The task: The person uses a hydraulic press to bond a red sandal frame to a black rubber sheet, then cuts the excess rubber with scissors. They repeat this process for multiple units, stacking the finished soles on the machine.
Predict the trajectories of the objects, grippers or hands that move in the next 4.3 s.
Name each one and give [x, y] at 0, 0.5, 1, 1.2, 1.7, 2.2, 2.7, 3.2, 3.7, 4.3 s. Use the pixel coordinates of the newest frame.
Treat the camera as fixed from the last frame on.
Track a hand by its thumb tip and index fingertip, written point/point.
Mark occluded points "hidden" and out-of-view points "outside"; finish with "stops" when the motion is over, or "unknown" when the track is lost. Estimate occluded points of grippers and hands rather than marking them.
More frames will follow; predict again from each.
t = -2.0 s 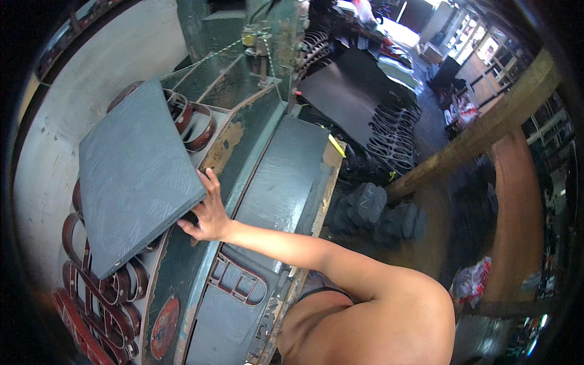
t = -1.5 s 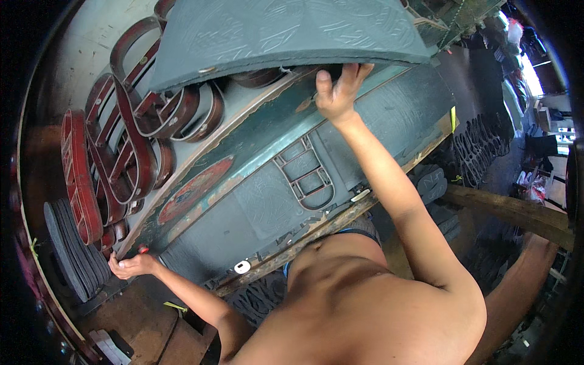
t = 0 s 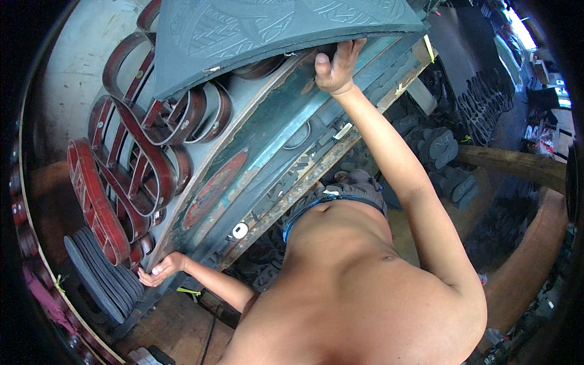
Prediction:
sliding press table with grey cutting mat: [302, 155] [302, 155] [302, 155] [309, 149] [304, 151] [300, 151] [290, 160] stops
left hand: [153, 273]/[138, 268] [155, 276]/[139, 271] [147, 268]/[137, 261] [144, 264]/[136, 258] [134, 253]/[126, 245] [136, 257]/[128, 250] [128, 250]/[115, 247] [136, 257]/[122, 254] [137, 259]/[124, 257] [139, 261]/[125, 259]
right hand: [310, 59]/[328, 23] [319, 61]/[344, 23] [333, 144]/[338, 121] [330, 167]/[328, 145] [322, 156]/[321, 135] [328, 160]/[325, 140] [286, 17]/outside [301, 33]/outside [304, 33]/outside [307, 35]/outside

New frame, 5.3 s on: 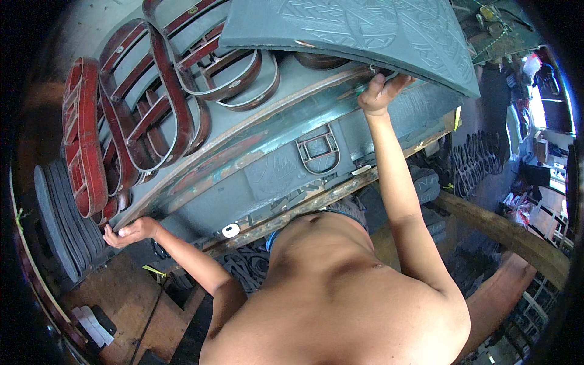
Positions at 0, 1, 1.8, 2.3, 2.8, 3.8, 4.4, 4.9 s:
sole-shaped metal cutting die: [317, 146] [317, 146] [317, 146] [317, 146] [317, 146] [317, 146] [298, 134] [305, 155]
small dark grey rubber sheet: [292, 162] [292, 162] [292, 162] [292, 162] [292, 162] [292, 162] [292, 162] [274, 166]
sliding press table with grey cutting mat: [314, 167] [314, 167] [314, 167] [312, 165] [306, 157] [297, 147] [284, 166] [284, 166]
left hand: [118, 234]/[107, 223] [115, 247]/[112, 230] [116, 244]/[114, 231] [245, 232]/[243, 224] [245, 223]/[244, 217] [245, 222]/[241, 218] [291, 215]/[296, 211] [291, 213]/[299, 210]
right hand: [373, 75]/[408, 58] [382, 89]/[411, 71] [381, 80]/[408, 61] [328, 202]/[325, 186] [320, 198]/[319, 180] [318, 200]/[317, 180] [318, 190]/[300, 147] [307, 221]/[303, 174]

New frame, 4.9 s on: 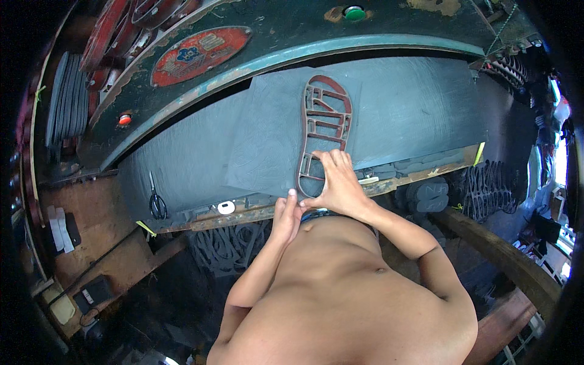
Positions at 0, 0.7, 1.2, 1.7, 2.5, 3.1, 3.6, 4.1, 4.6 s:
sole-shaped metal cutting die: [324, 132] [326, 136] [304, 127] [287, 126] [249, 115] stops
small dark grey rubber sheet: [287, 135] [291, 138] [272, 136] [260, 135] [224, 132] stops
left hand: [292, 190]/[301, 188] [296, 187]/[304, 185] [287, 181]/[295, 180] [278, 180]/[283, 182] [157, 167]/[162, 155] [111, 122]/[93, 121] [105, 129]/[95, 125] [98, 131]/[94, 127] [98, 130]/[94, 126]
right hand: [307, 203]/[317, 152] [311, 202]/[315, 155] [302, 190]/[300, 146] [290, 186]/[283, 144] [288, 128]/[288, 93] outside outside outside outside

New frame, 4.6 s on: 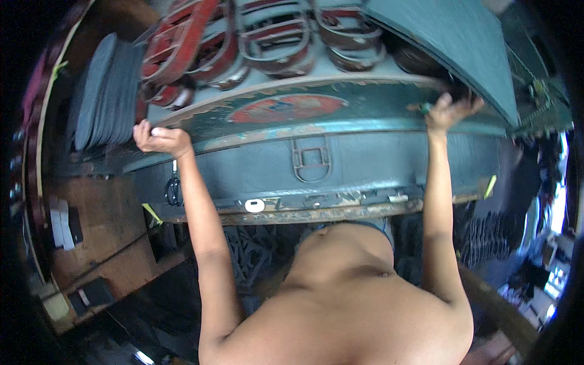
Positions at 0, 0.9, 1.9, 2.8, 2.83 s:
left hand: [154, 128]/[149, 122] [174, 114]/[163, 108] [149, 134]/[140, 128] [187, 173]/[176, 166] [204, 180]/[194, 173]
right hand: [443, 94]/[472, 89] [370, 62]/[409, 49] [477, 101]/[501, 98] [447, 125]/[462, 113] [435, 136]/[448, 123]

